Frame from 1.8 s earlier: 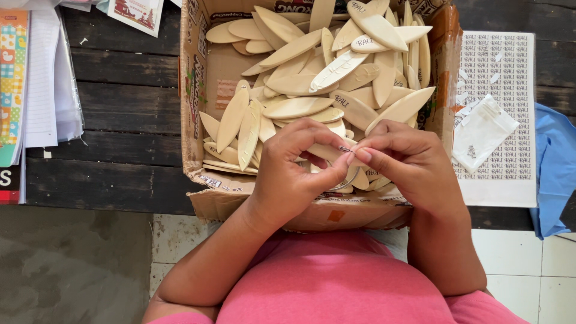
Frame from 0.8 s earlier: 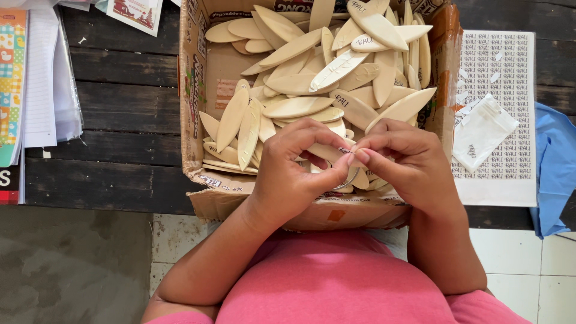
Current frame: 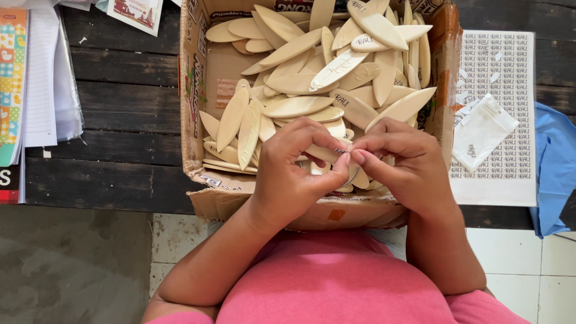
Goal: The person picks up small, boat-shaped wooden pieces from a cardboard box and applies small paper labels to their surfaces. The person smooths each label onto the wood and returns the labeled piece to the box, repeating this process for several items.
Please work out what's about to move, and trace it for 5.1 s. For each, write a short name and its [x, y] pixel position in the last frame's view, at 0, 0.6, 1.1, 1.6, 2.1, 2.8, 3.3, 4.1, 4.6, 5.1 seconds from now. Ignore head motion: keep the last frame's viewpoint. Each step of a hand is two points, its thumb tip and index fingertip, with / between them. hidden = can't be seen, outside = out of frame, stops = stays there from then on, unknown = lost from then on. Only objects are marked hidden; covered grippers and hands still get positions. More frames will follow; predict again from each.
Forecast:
boat-shaped wooden piece: [337, 156] [339, 155] [341, 157] [340, 156] [340, 157] [342, 158] [335, 148] [340, 144] stops
small BALI sticker label: [344, 150] [347, 148] [348, 148] [349, 148] [350, 150] [354, 150] [352, 144] [350, 138] stops
left hand: [350, 153]/[341, 146] [351, 151]/[345, 143] [352, 152]/[348, 142] [350, 151]/[347, 143] [352, 154]/[348, 144] [353, 153]/[350, 143] [350, 148]/[341, 143] [339, 140]/[342, 134] stops
right hand: [351, 156]/[349, 151] [357, 151]/[352, 146] [358, 152]/[351, 147] [357, 155]/[354, 150] [358, 155]/[354, 152] [359, 153]/[354, 150] [355, 151]/[356, 146] [441, 128]/[442, 127] [537, 123]/[559, 114] [355, 145]/[359, 136]

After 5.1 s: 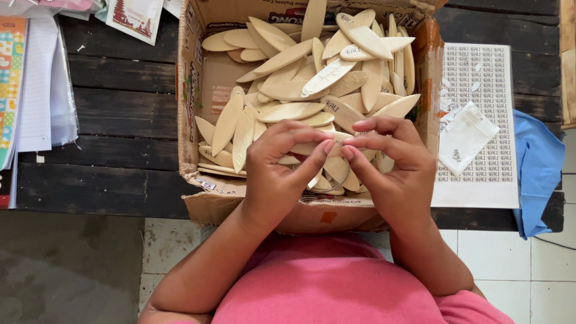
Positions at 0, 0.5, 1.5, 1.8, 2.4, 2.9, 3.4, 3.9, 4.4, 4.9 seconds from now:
boat-shaped wooden piece: [329, 145] [338, 137] [344, 125] [337, 111] [336, 107] [333, 105] stops
small BALI sticker label: [338, 141] hidden hidden hidden [314, 125] stops
left hand: [331, 141]/[331, 136] [336, 146]/[341, 131] [316, 134]/[312, 93] [306, 127]/[317, 103] [303, 130]/[315, 100] [303, 130]/[314, 101] [303, 131]/[313, 102] [303, 130]/[313, 102] [301, 131]/[311, 103] [295, 129]/[309, 101]
right hand: [346, 147]/[350, 138] [355, 134]/[363, 136] [360, 127]/[397, 82] [395, 108]/[426, 85] [320, 126]/[321, 123] [317, 121]/[320, 119] [316, 121]/[319, 119] [317, 121]/[319, 120] [313, 124]/[319, 123] [317, 121]/[319, 121]

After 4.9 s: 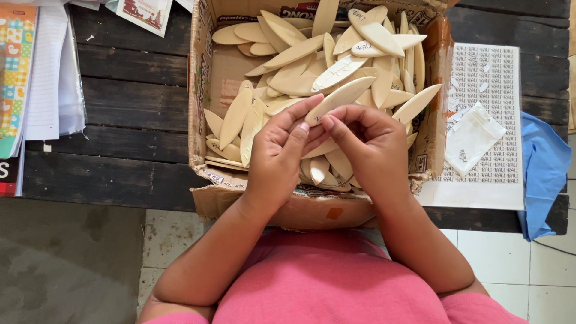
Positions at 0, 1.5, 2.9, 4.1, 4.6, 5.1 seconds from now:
left hand: [303, 122]/[318, 95] [304, 123]/[314, 99] [305, 122]/[317, 98] [319, 131]/[317, 98] [306, 123]/[317, 100] [311, 126]/[314, 97]
right hand: [327, 114]/[328, 115] [318, 119]/[322, 119] [317, 116]/[322, 115] [329, 113]/[369, 82] [333, 113]/[373, 90] [337, 116]/[370, 94]

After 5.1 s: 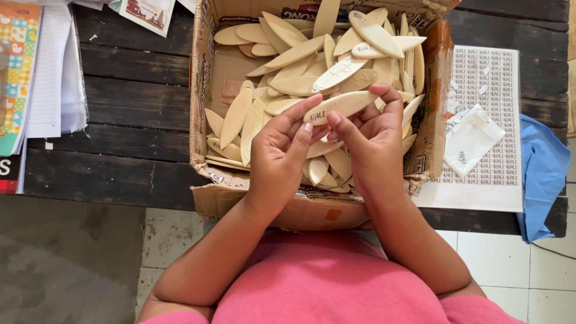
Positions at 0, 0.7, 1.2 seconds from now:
boat-shaped wooden piece: [341, 108] [353, 104] [353, 110]
left hand: [312, 126]/[314, 97] [320, 125]/[322, 114] [319, 125]/[320, 118]
right hand: [337, 116]/[370, 95] [329, 120]/[364, 92] [326, 125]/[365, 94]

